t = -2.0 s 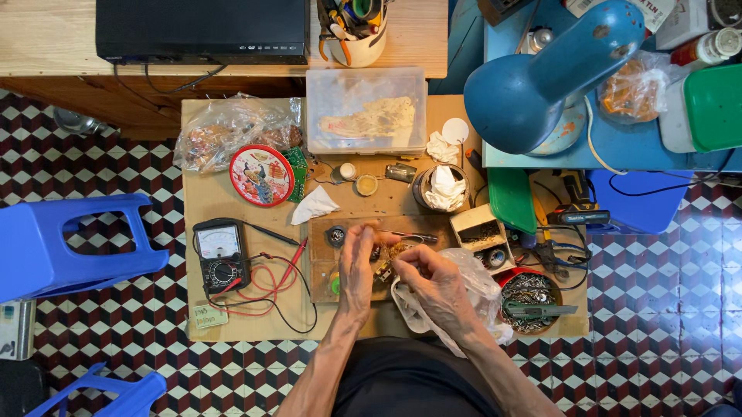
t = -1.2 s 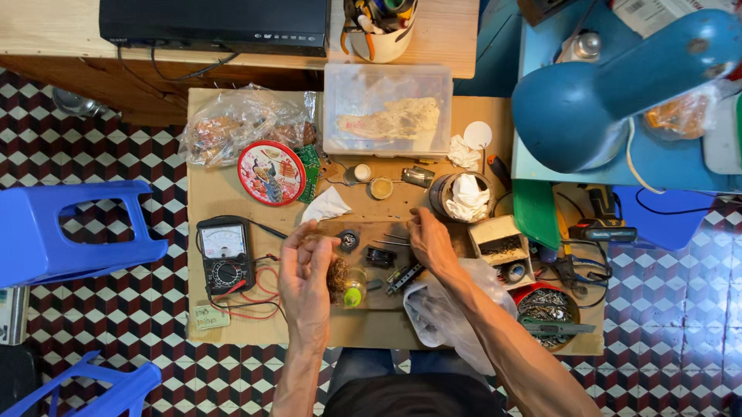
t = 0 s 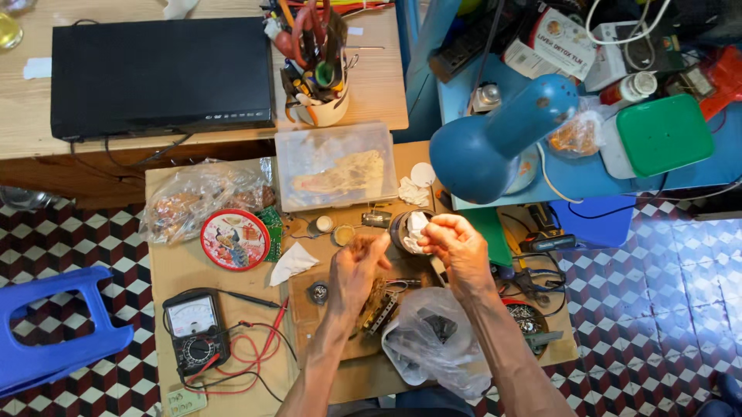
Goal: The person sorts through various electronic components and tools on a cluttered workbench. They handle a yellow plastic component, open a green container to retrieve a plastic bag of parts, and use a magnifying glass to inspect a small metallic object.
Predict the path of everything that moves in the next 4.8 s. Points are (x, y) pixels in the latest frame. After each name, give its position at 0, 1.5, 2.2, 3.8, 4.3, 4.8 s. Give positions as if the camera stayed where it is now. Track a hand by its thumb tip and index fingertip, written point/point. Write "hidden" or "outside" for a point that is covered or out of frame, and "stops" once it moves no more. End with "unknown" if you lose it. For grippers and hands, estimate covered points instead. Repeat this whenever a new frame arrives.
tangled bundle of copper wire: (374, 294) (412, 242) (420, 255) hidden hidden (476, 273)
magnifying glass on clip stand: hidden hidden hidden hidden outside (733, 282)
left hand: (382, 238)/(385, 241) (424, 204)/(427, 215) (421, 210)/(425, 214) (561, 179)/(554, 187) (590, 166)/(585, 171) (472, 245)/(480, 252)
right hand: (431, 227)/(429, 224) (440, 200)/(435, 197) (434, 201)/(426, 208) outside unknown

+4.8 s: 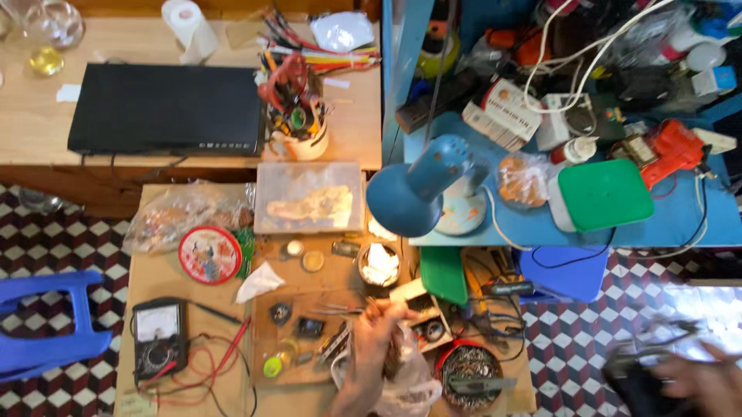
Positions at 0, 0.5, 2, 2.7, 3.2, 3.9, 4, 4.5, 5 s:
tangled bundle of copper wire: (400, 339) (373, 310) (379, 308) (376, 310) (374, 312) (310, 242) (312, 239) (305, 235) (359, 294)
magnifying glass on clip stand: (652, 368) (400, 300) (397, 291) (395, 292) (394, 294) (452, 336) (464, 338) (508, 337) (713, 17)
left hand: (398, 312)/(407, 319) (370, 277)/(374, 289) (375, 272)/(380, 279) (372, 276)/(381, 273) (370, 275)/(379, 267) (310, 221)/(312, 225) (311, 219)/(315, 225) (302, 215)/(303, 219) (346, 287)/(359, 287)
right hand: (694, 361)/(696, 336) (421, 343)/(416, 327) (410, 326)/(407, 311) (407, 327)/(403, 313) (405, 325)/(401, 312) (458, 379)/(457, 365) (466, 379)/(464, 367) (493, 371)/(493, 363) (627, 77)/(602, 93)

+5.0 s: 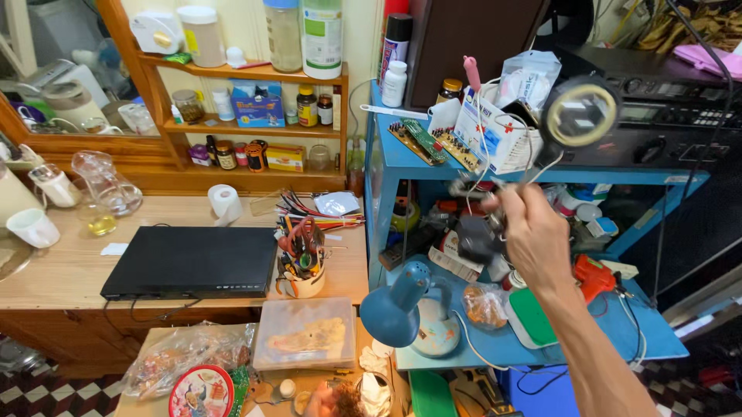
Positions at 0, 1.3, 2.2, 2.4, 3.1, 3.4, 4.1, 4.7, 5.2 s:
tangled bundle of copper wire: (345, 400) outside outside outside outside outside outside outside (349, 415)
magnifying glass on clip stand: (533, 171) (515, 291) (509, 306) stops
left hand: (333, 392)/(345, 393) outside outside outside (331, 415)/(341, 409) (335, 416)/(344, 407) (337, 416)/(347, 409) (350, 401)/(351, 400) (346, 375)/(353, 375)
right hand: (510, 199)/(502, 208) (504, 305)/(506, 305) (386, 384)/(376, 389) (361, 381)/(357, 385) (376, 381)/(370, 384) (370, 385)/(369, 392) (387, 384)/(380, 382) (362, 393)/(358, 397) (381, 372)/(376, 378)

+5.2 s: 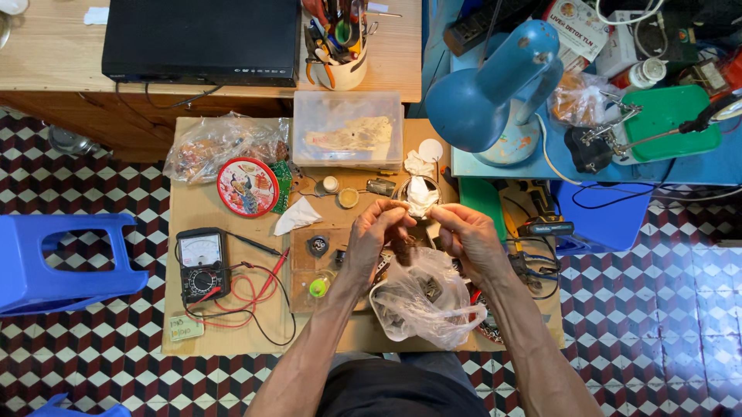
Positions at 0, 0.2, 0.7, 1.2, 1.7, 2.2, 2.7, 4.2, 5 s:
tangled bundle of copper wire: (400, 247) (392, 239) (390, 225) hidden hidden hidden hidden (348, 206) (392, 240)
left hand: (399, 210)/(406, 210) (403, 201)/(405, 200) (400, 187)/(399, 189) (377, 195)/(376, 197) (396, 190)/(398, 184) (388, 182)/(404, 175) (407, 184)/(412, 178) (371, 204)/(369, 203) (394, 221)/(402, 213)
right hand: (439, 210)/(431, 215) (443, 207)/(434, 212) (464, 216)/(459, 218) (523, 211)/(515, 216) (450, 243)/(443, 245) (436, 209)/(424, 223) (438, 210)/(437, 215) (593, 195)/(581, 196) (402, 223)/(402, 232)

